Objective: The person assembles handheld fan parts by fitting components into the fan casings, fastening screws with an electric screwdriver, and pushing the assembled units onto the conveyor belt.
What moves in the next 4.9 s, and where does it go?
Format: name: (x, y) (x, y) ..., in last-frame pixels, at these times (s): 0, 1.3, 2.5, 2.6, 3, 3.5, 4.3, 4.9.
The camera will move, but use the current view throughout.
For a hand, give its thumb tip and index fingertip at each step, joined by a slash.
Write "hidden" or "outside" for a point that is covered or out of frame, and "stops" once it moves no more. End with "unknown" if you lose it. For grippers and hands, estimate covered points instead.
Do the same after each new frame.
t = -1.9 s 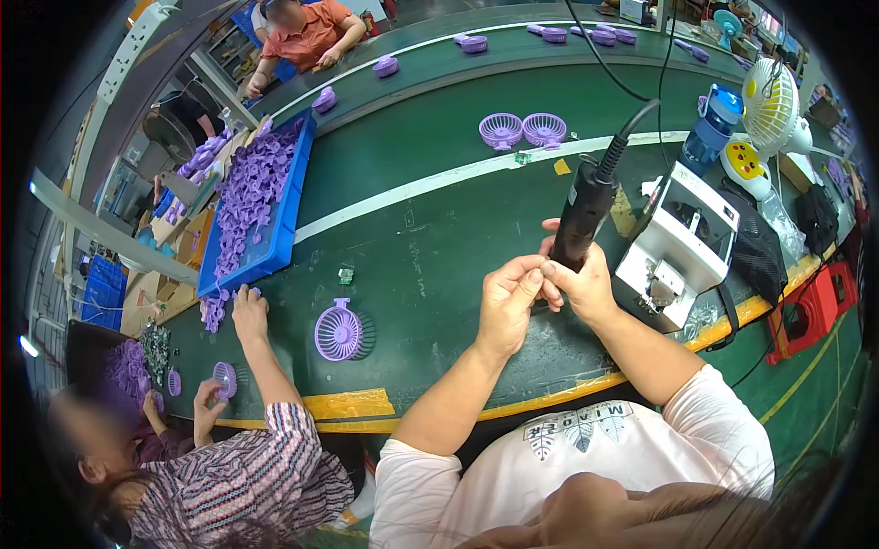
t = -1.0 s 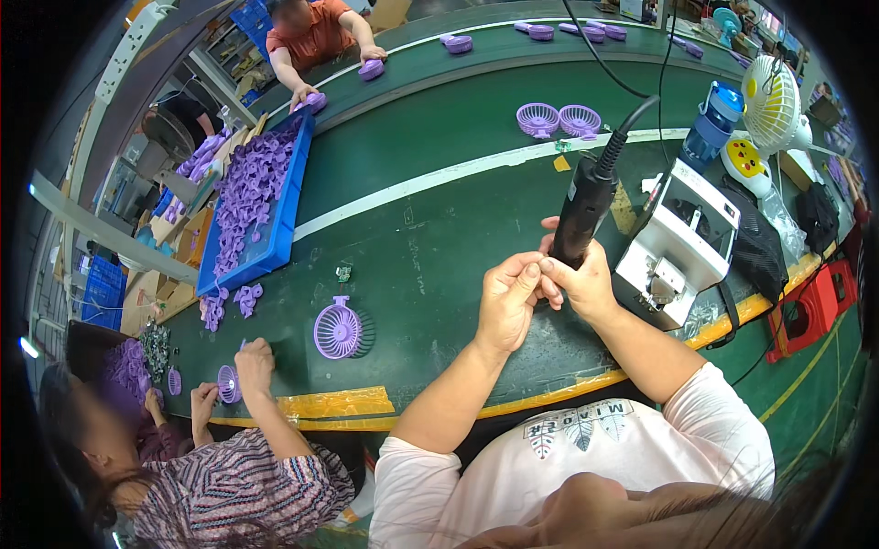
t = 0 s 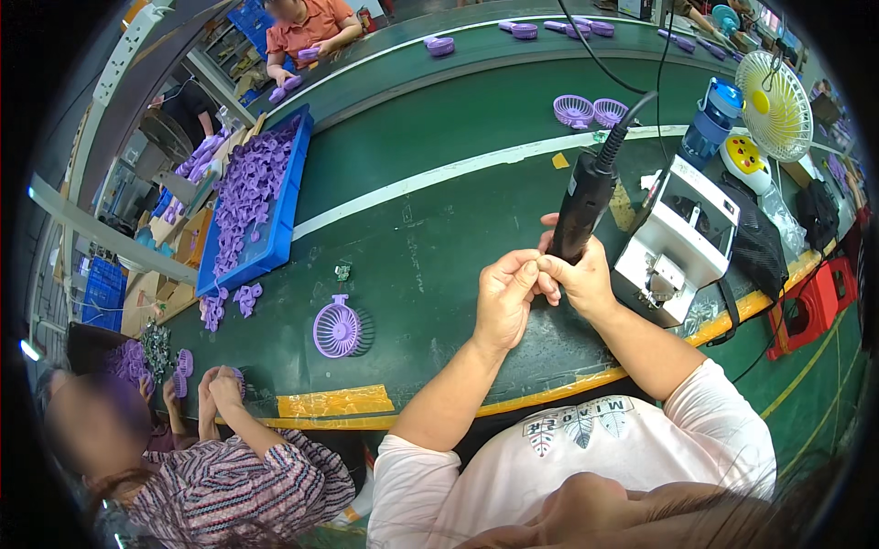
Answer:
black electric screwdriver: (582, 210) (549, 235) (517, 263) (517, 263) (534, 254) (531, 264) stops
right hand: (540, 257)/(548, 221) (537, 256)/(530, 242) (565, 307)/(499, 286) (556, 308)/(500, 287) (534, 258)/(524, 267) stops

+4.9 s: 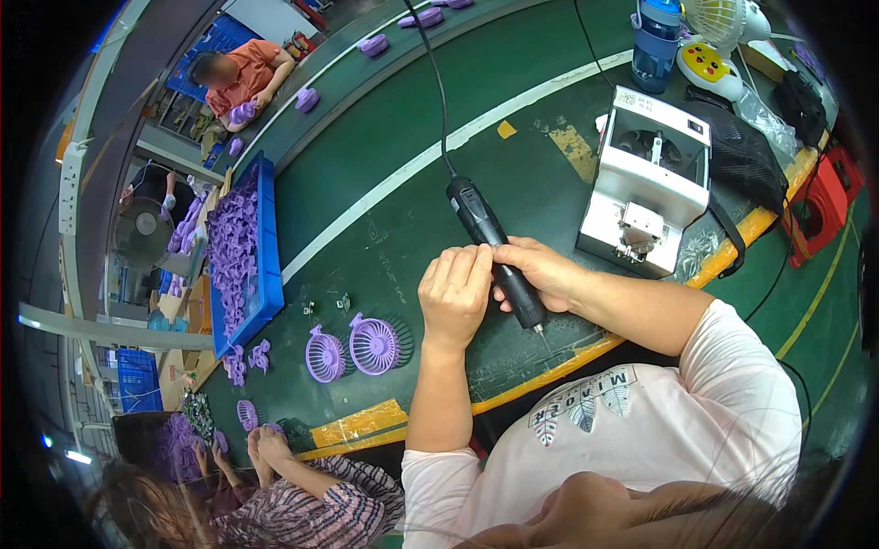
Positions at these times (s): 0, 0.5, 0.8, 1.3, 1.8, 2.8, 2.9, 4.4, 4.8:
black electric screwdriver: (496, 251) (492, 256) (493, 252) (493, 237) (494, 240) (675, 219) (690, 218) (630, 278) (729, 212)
purple fan casing: (374, 346) (374, 346) (374, 346) (374, 346) (374, 346) (433, 330) (445, 328) (562, 310) (560, 313)
left hand: (484, 268)/(485, 247) (484, 264)/(485, 249) (453, 264)/(452, 251) (459, 259)/(463, 243) (472, 252)/(478, 252) (471, 345)/(458, 336) (483, 342)/(472, 333) (593, 334)/(582, 329) (582, 339)/(584, 325)
right hand: (488, 248)/(487, 258) (488, 252)/(483, 263) (483, 252)/(484, 262) (482, 258)/(485, 248) (484, 260)/(485, 252) (640, 267)/(612, 204) (666, 261)/(636, 194) (611, 328)/(584, 260) (736, 256)/(691, 165)

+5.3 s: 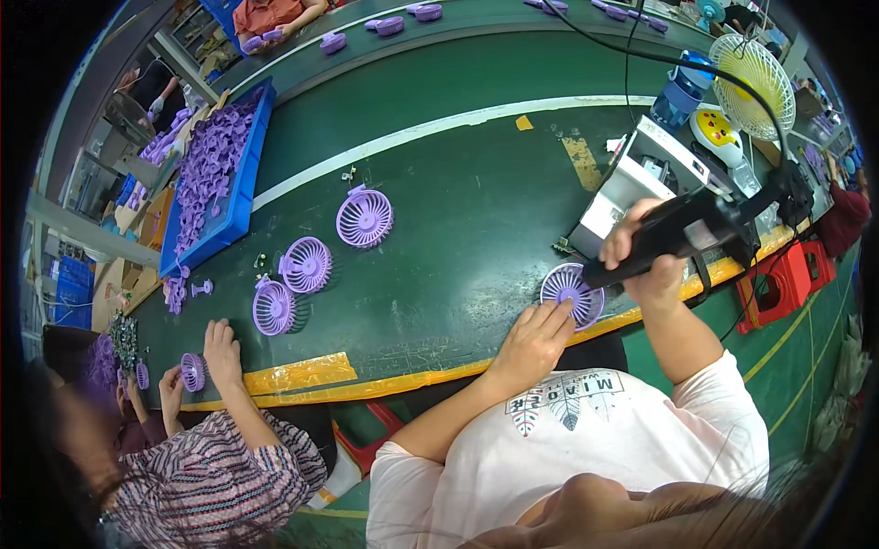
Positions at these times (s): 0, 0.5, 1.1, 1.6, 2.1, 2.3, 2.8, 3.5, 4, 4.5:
black electric screwdriver: (662, 240) (611, 249) (704, 243) (713, 207) (656, 266) (641, 266) (724, 224) (624, 239) (604, 238) (706, 242)
purple fan casing: (571, 295) (568, 297) (418, 105) stops
purple fan casing: (364, 218) (364, 218) (370, 219) (570, 288) (569, 285) (567, 285) (567, 290) (564, 290) (559, 294) (430, 92)
purple fan casing: (306, 264) (306, 264) (306, 264) (306, 264) (306, 264) (306, 264) (306, 264) (306, 264) (306, 264) (340, 236)
left hand: (563, 337)/(568, 322) (563, 336)/(567, 324) (408, 247)/(388, 222) (567, 325)/(561, 316) (570, 327)/(560, 320) (569, 328)/(560, 320) (559, 332)/(563, 316) (561, 333)/(562, 319) (565, 332)/(560, 323) (381, 246)/(364, 229)
right hand: (669, 269)/(631, 208) (590, 294)/(571, 238) (704, 278)/(674, 210) (714, 236)/(677, 189) (640, 311)/(613, 243) (623, 312)/(601, 253) (720, 259)/(688, 193) (617, 282)/(582, 220) (593, 282)/(565, 224) (712, 280)/(677, 206)

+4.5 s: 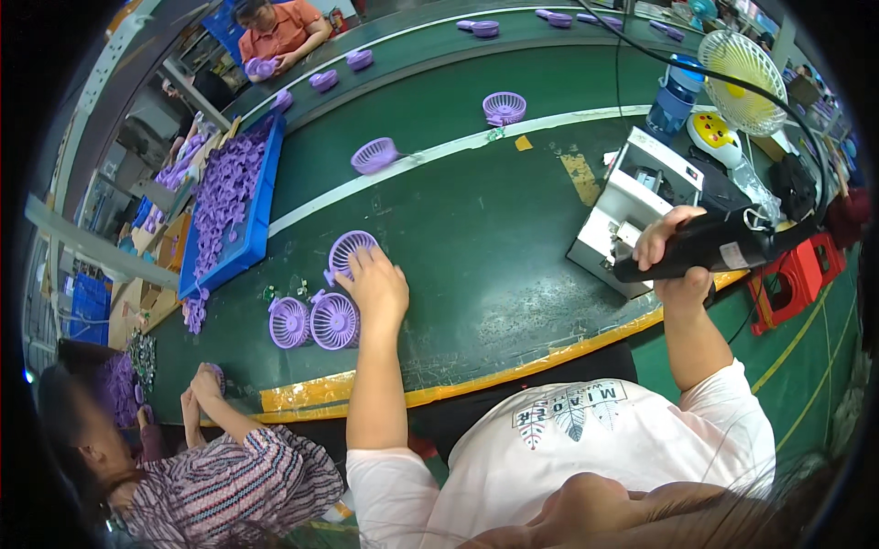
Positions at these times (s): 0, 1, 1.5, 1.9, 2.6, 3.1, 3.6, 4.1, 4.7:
black electric screwdriver: (698, 247) (695, 231) (632, 264) (669, 244) (647, 254) (631, 255) (679, 244) (687, 216) (606, 260)
purple fan casing: (353, 258) (564, 301) (563, 300) (564, 302) (574, 310) (569, 309) (570, 304) (575, 307) (564, 307)
left hand: (393, 267)/(377, 250) (563, 341)/(561, 330) (569, 339)/(560, 330) (564, 340)/(563, 331) (570, 348)/(574, 335) (573, 349)/(574, 334) (574, 341)/(569, 335) (580, 347)/(578, 336) (580, 349)/(578, 337)
right hand: (705, 284)/(669, 213) (696, 261)/(662, 210) (612, 305)/(595, 255) (661, 274)/(632, 224) (643, 292)/(607, 236) (628, 290)/(592, 239) (714, 259)/(653, 219) (702, 230)/(661, 193) (593, 306)/(571, 257)

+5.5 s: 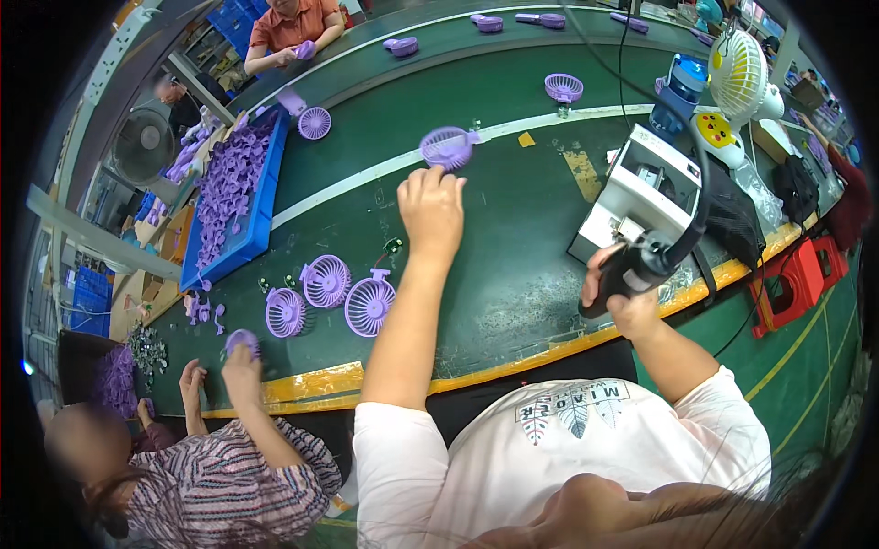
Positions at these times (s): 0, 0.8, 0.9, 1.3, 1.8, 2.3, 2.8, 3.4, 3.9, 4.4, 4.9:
black electric screwdriver: (628, 274) (629, 290) (635, 288) (718, 249) (689, 231) (645, 268) (637, 266) (687, 230) (602, 256) (647, 239) (653, 268)
purple fan casing: (446, 147) (453, 104) stops
purple fan casing: (369, 306) (369, 306) (369, 306) (436, 312) (564, 291) (559, 291) (560, 291) (567, 300) (559, 304) (547, 302) (381, 135)
purple fan casing: (327, 280) (327, 280) (327, 280) (327, 280) (327, 280) (327, 280) (327, 280) (327, 280) (327, 280) (327, 280) (399, 248)
left hand: (470, 185)/(462, 183) (531, 242)/(515, 202) (464, 266)/(441, 238) (462, 339)/(452, 327) (573, 331)/(561, 324) (573, 332)/(561, 326) (573, 331)/(562, 324) (568, 341)/(566, 332) (566, 342)/(568, 333) (551, 336)/(545, 330) (427, 280)/(415, 265)
right hand: (615, 304)/(597, 257) (610, 335)/(592, 274) (615, 331)/(597, 272) (723, 286)/(681, 227) (701, 257)/(657, 209) (635, 306)/(604, 251) (632, 307)/(599, 249) (699, 257)/(659, 208) (587, 306)/(563, 253) (644, 268)/(607, 220) (649, 304)/(618, 255)

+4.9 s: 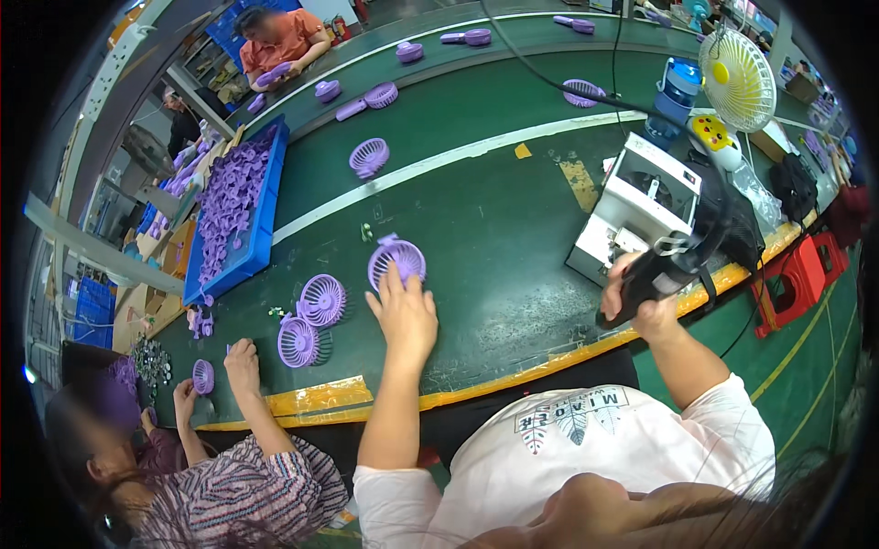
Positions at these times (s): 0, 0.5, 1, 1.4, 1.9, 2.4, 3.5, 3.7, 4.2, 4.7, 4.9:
black electric screwdriver: (651, 279) (694, 219) (639, 287) (631, 291) (698, 234) (623, 267) (710, 242) (697, 232) (645, 275) (624, 275) (692, 245)
purple fan casing: (397, 266) (560, 307) (558, 307) (559, 306) (556, 310) (560, 314) (359, 167) stops
purple fan casing: (321, 299) (321, 299) (321, 299) (321, 299) (321, 299) (321, 299) (400, 291) (485, 295) (556, 310) (556, 312) (545, 309)
left hand: (426, 296)/(414, 281) (566, 347)/(568, 334) (571, 344)/(565, 334) (571, 345)/(564, 337) (561, 350)/(563, 336) (567, 354)/(568, 340) (430, 319)/(422, 299) (505, 331)/(498, 314) (564, 348)/(555, 340) (562, 348)/(555, 340) (549, 349)/(553, 335)
right hand: (647, 315)/(616, 266) (700, 241)/(665, 201) (629, 331)/(601, 273) (605, 335)/(585, 280) (699, 260)/(672, 209) (614, 306)/(586, 256) (720, 279)/(684, 212) (693, 261)/(668, 207) (634, 313)/(608, 258) (613, 311)/(588, 264) (693, 282)/(656, 219)

